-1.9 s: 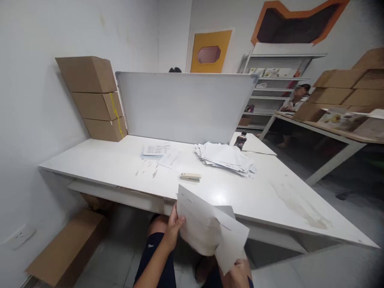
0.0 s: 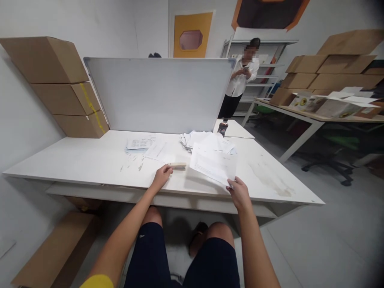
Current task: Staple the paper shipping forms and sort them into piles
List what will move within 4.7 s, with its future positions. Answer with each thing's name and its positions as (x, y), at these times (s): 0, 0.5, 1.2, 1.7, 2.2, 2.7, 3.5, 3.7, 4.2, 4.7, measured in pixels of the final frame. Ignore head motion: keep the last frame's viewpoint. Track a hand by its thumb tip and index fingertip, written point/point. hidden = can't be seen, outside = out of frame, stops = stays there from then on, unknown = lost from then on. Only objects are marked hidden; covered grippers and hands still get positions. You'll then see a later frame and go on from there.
white shipping form set: (213, 164) (206, 170) (205, 171) (204, 168) (211, 143) (209, 139) stops
white shipping form set: (156, 150) (156, 150) (156, 150) (156, 150) (156, 150) (156, 150) (156, 149) (156, 149) (163, 153) (164, 153)
left hand: (171, 169)/(172, 171) (179, 167)/(183, 161) (182, 168)/(187, 165) (182, 168)/(187, 164) (181, 168)/(186, 161) (180, 167)/(185, 161) (156, 154)/(150, 150) (156, 154)/(148, 153) (150, 147)/(149, 148) (153, 149)/(151, 150)
right hand: (226, 180)/(228, 177) (225, 180)/(224, 179) (224, 179)/(222, 179) (223, 178)/(221, 177) (228, 151)/(226, 151) (203, 158)/(202, 156) (197, 166)/(202, 160) stops

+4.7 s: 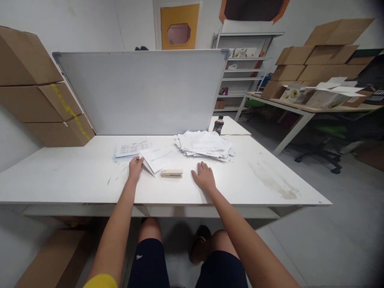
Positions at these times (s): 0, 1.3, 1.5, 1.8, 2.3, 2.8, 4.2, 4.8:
white shipping form set: (157, 159) (164, 156) (169, 164) (168, 164) (169, 166) (175, 164) (202, 180) (201, 185)
left hand: (144, 157)/(143, 158) (141, 157)/(139, 155) (147, 157)/(144, 157) (145, 156)/(143, 162) (148, 156)/(147, 157) (156, 159)/(153, 156) (169, 174)/(171, 170) (177, 177)/(180, 171)

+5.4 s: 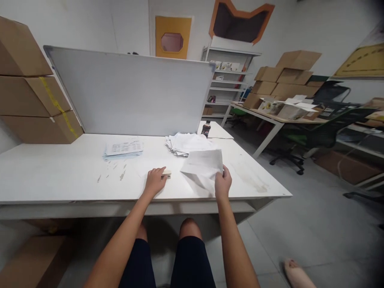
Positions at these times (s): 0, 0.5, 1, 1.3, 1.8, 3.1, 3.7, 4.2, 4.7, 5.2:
white shipping form set: (203, 166) (195, 142) stops
white shipping form set: (124, 148) (124, 148) (124, 148) (124, 148) (129, 150) (130, 141) (126, 152) (142, 155) (174, 157) (175, 155)
left hand: (166, 175)/(167, 169) (167, 176)/(167, 170) (152, 171)/(153, 163) (139, 173)/(138, 167) (123, 153)/(117, 150) (120, 151)/(118, 146) (107, 158)/(105, 158) (128, 164)/(127, 160) (160, 162)/(159, 160) (158, 160)/(158, 158)
right hand: (218, 173)/(220, 164) (208, 150)/(213, 147) (192, 174)/(196, 168) (192, 173)/(197, 167) (192, 173)/(196, 167) (192, 173)/(196, 167) (191, 174)/(196, 167) (191, 174)/(195, 167) (185, 166)/(186, 162) (189, 162)/(187, 161)

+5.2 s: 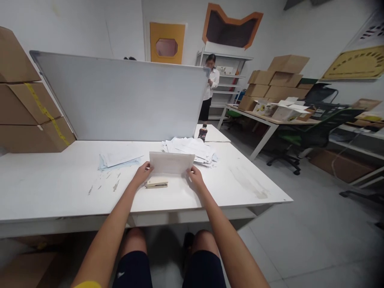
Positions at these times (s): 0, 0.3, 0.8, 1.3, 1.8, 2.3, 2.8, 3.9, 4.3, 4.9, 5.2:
white shipping form set: (172, 163) (171, 166) (171, 161) (175, 161) (192, 174) (187, 191) (185, 191) (193, 162) (194, 155) (192, 152) (192, 152)
left hand: (154, 168)/(154, 166) (153, 168)/(152, 169) (155, 170)/(155, 168) (154, 168)/(155, 166) (159, 185)/(162, 178) (156, 183)/(159, 177) (154, 184)/(157, 178) (159, 187)/(162, 177) (161, 188)/(163, 183) (162, 188)/(163, 183) (140, 174)/(141, 168)
right hand: (187, 170)/(184, 169) (187, 170)/(185, 170) (187, 172)/(184, 171) (192, 172)/(193, 173) (209, 186)/(211, 186) (208, 195)/(210, 194) (206, 195)/(208, 194) (211, 171)/(213, 170) (201, 169)/(203, 165) (192, 169)/(193, 162) (192, 176)/(198, 170)

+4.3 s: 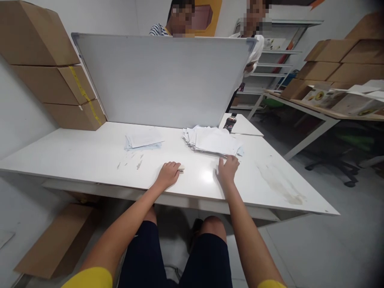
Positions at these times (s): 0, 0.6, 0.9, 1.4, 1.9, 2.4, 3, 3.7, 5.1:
white shipping form set: (145, 138) (145, 138) (145, 138) (152, 142) (155, 141) (155, 139) (158, 144) (155, 155) (157, 151)
left hand: (178, 171)/(181, 166) (179, 171)/(181, 167) (159, 155)/(161, 150) (146, 148)/(145, 147) (148, 149)/(143, 146) (146, 147)/(144, 150) (146, 149)/(146, 153) (138, 152)/(143, 154) (142, 147)/(140, 148)
right hand: (222, 158)/(225, 154) (212, 158)/(214, 150) (210, 164)/(217, 159) (210, 165)/(217, 160) unknown

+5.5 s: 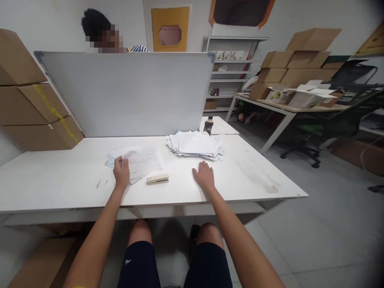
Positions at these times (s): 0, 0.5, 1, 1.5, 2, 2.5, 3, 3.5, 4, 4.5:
white shipping form set: (142, 162) (151, 160) (148, 160) (159, 160) (163, 161) (165, 159) (187, 164) (190, 178) (189, 182) (187, 183)
left hand: (127, 159)/(123, 157) (133, 160)/(130, 159) (129, 156)/(127, 156) (142, 163)/(140, 163) (147, 166)/(143, 167) (148, 165)/(146, 168) (162, 177)/(162, 169) (163, 177)/(162, 175) (163, 176)/(162, 175) (162, 176)/(165, 168)
right hand: (195, 169)/(201, 162) (195, 168)/(201, 161) (195, 167)/(200, 161) (178, 168)/(181, 158) (183, 164)/(184, 163) (182, 166)/(183, 163) (205, 174)/(204, 172) (211, 183)/(208, 180) stops

